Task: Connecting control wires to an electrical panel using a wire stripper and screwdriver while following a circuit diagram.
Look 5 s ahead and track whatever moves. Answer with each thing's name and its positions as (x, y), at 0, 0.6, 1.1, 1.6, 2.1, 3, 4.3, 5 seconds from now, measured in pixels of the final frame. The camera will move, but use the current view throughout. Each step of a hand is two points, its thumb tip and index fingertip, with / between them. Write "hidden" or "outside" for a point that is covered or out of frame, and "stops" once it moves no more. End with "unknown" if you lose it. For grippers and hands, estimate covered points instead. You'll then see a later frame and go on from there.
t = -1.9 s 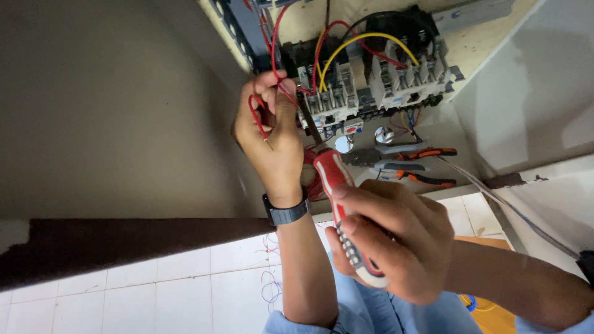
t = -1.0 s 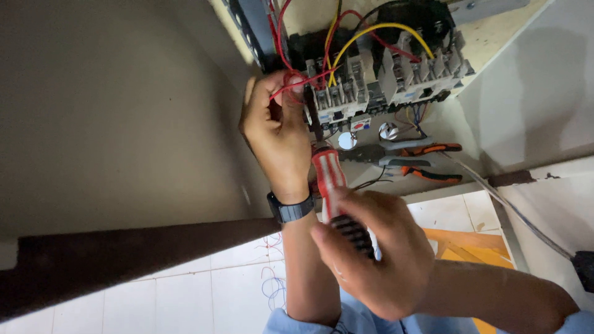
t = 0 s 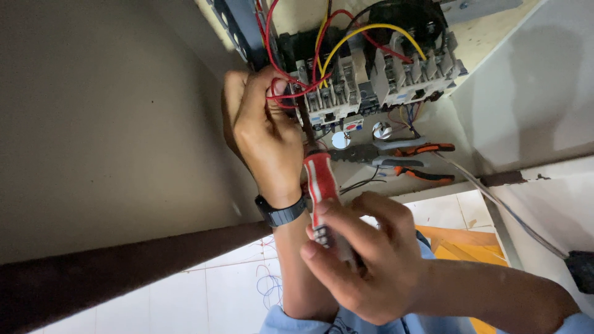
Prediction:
red and white screwdriver: (321, 178) (316, 180) (323, 182) (457, 209) (425, 156) (386, 135) (423, 137) (424, 149)
short red wire: (297, 94) (223, 123) (240, 81) (280, 161) (294, 165) (305, 193) (282, 180) (309, 122)
thin red control wire: (277, 100) (272, 96) (272, 96) (286, 111) (294, 114) (328, 107) (328, 147) (349, 148)
left hand: (267, 92)/(285, 79) (229, 95)/(223, 52) (254, 89)/(241, 60) (279, 108)/(284, 94) (281, 112)/(285, 107) (326, 126)/(344, 128) (270, 116)/(268, 97) (278, 97)/(279, 78)
right hand: (316, 250)/(310, 244) (313, 235)/(308, 241) (299, 249)/(317, 242) (477, 262)/(468, 259) (383, 127)/(378, 122) (341, 107)/(346, 98) (368, 127)/(365, 129) (369, 137)/(372, 141)

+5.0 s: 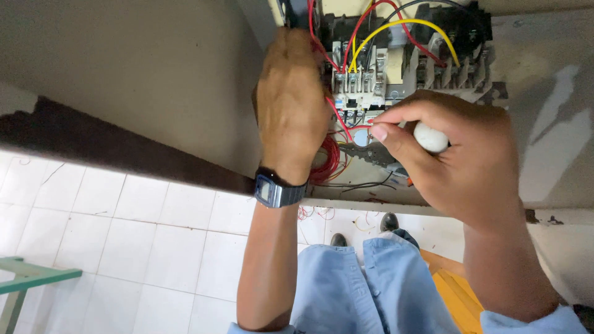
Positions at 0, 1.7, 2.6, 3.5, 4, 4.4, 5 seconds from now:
red and white screwdriver: (425, 145) (464, 156) (412, 183) (358, 187) stops
grey wire stripper: (382, 156) (382, 156) (382, 156) (395, 163) (405, 209) (423, 242) (411, 135)
short red wire: (329, 100) (290, 88) (266, 92) (271, 105) (294, 83) (286, 126) (296, 148)
thin red control wire: (355, 127) hidden (303, 95) (318, 99) hidden hidden hidden
left hand: (307, 70)/(312, 52) (296, 80)/(304, 117) (277, 84)/(297, 117) (279, 97)/(266, 59) (292, 85)/(272, 89) (301, 67)/(296, 83) (309, 99)/(321, 85)
right hand: (377, 122)/(379, 127) (419, 123)/(436, 112) (384, 195)/(423, 152) (400, 179)/(404, 154) (397, 238)/(396, 212) (398, 268)/(389, 228) (420, 162)/(422, 119)

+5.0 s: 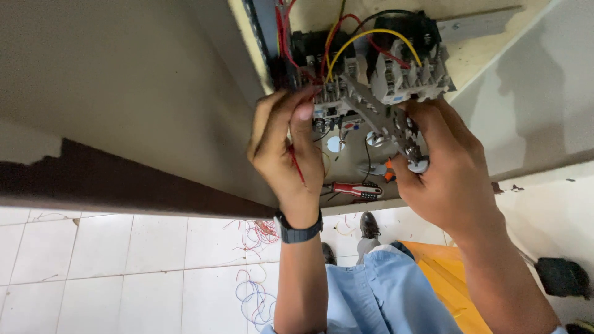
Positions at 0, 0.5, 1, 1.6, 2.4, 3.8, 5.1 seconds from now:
grey wire stripper: (394, 128) (373, 138) (375, 133) (372, 135) (376, 138) (401, 130) (375, 137)
short red wire: (293, 156) (297, 163) (302, 159) (303, 163) (309, 162) (301, 162) (307, 157)
thin red control wire: hidden (328, 121) (337, 123) hidden hidden (346, 132) (350, 132)
left hand: (300, 106)/(308, 92) (312, 120)/(329, 127) (323, 117)/(341, 128) (332, 128)/(335, 140) (336, 124)/(336, 140) (336, 129)/(345, 130) (339, 120)/(346, 134)
right hand: (407, 151)/(403, 111) (399, 162)/(386, 92) (399, 159)/(386, 91) (399, 156)/(389, 133) (401, 160)/(394, 133) (410, 158)/(408, 95) (399, 166)/(383, 100)

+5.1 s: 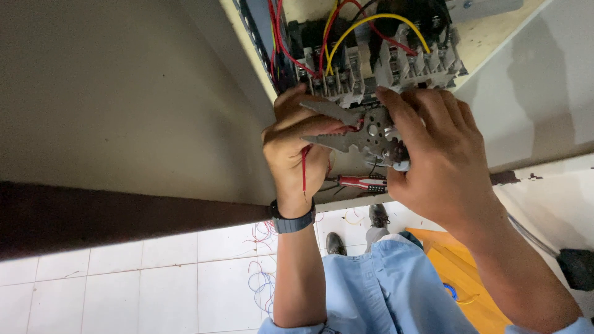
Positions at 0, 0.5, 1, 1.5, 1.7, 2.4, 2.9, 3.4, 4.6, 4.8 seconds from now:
grey wire stripper: (376, 133) (384, 132) (422, 148) (386, 144) (387, 142) (380, 140) (378, 136) (380, 134) stops
short red wire: (304, 158) (297, 158) (295, 159) (295, 158) (299, 158) (299, 158) (294, 154) (302, 162) (293, 152) (294, 153)
thin red control wire: (348, 129) (341, 129) (333, 129) (334, 134) (334, 131) (335, 132) (329, 128) hidden (328, 128) (331, 125)
left hand: (336, 117)/(344, 131) (329, 119)/(334, 136) (337, 121)/(338, 136) (325, 119)/(337, 137) (332, 126)/(337, 135) (319, 119)/(342, 135) (325, 115)/(332, 133) (327, 123)/(318, 138) (311, 125)/(333, 129) (313, 128)/(336, 125)
right hand: (402, 162)/(383, 93) (410, 157)/(400, 113) (424, 167)/(424, 116) (409, 164)/(393, 120) (410, 162)/(395, 118) (406, 158)/(393, 109) (410, 153)/(390, 105) (408, 156)/(406, 130) (408, 151)/(397, 105) (412, 149)/(399, 107)

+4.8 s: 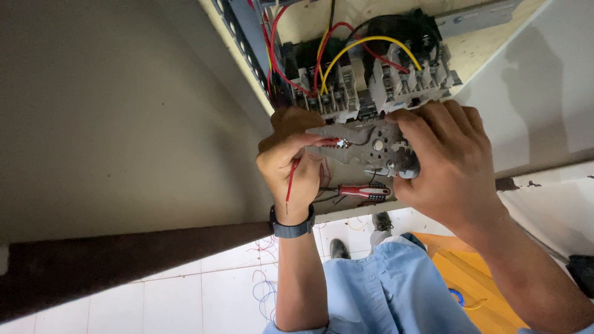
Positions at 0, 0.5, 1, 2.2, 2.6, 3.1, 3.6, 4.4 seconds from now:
grey wire stripper: (381, 147) (380, 145) (377, 145) (379, 136) (380, 135) (378, 136) (478, 144) (384, 149)
short red wire: (292, 171) (292, 167) (292, 166) (292, 155) (295, 154) (294, 150) (290, 162) (284, 179)
thin red control wire: (329, 142) (330, 139) (331, 139) hidden hidden hidden (302, 118) hidden
left hand: (311, 145)/(333, 142) (318, 132)/(321, 145) (315, 141)/(321, 151) (338, 113)/(328, 139) (338, 111)/(328, 137) (343, 109)/(334, 135) (357, 127)/(328, 108) (299, 139)/(297, 118)
right hand: (409, 162)/(394, 122) (411, 163)/(396, 126) (413, 161)/(396, 127) (391, 151)/(394, 139) (385, 147)/(383, 133) (384, 145)/(384, 131) (461, 162)/(463, 136) (382, 163)/(391, 131)

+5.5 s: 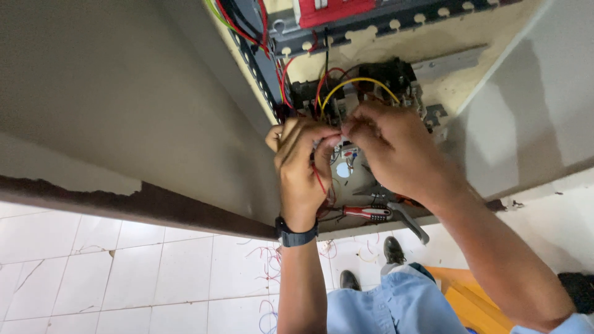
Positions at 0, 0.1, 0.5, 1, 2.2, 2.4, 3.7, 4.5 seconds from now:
short red wire: (317, 176) (318, 173) (315, 178) (312, 177) (335, 157) (341, 197) (315, 193) (287, 129)
left hand: (330, 130)/(336, 138) (328, 131)/(336, 139) (326, 132)/(333, 140) (318, 134)/(326, 136) (319, 146)/(335, 150) (323, 135)/(332, 138) (328, 173)/(320, 171) (287, 141)/(282, 128)
right hand: (353, 129)/(352, 138) (356, 126)/(356, 134) (358, 126)/(344, 127) (354, 125)/(355, 120) (348, 129)/(344, 150) (346, 124)/(346, 155) (336, 182)/(322, 178) (290, 129)/(294, 90)

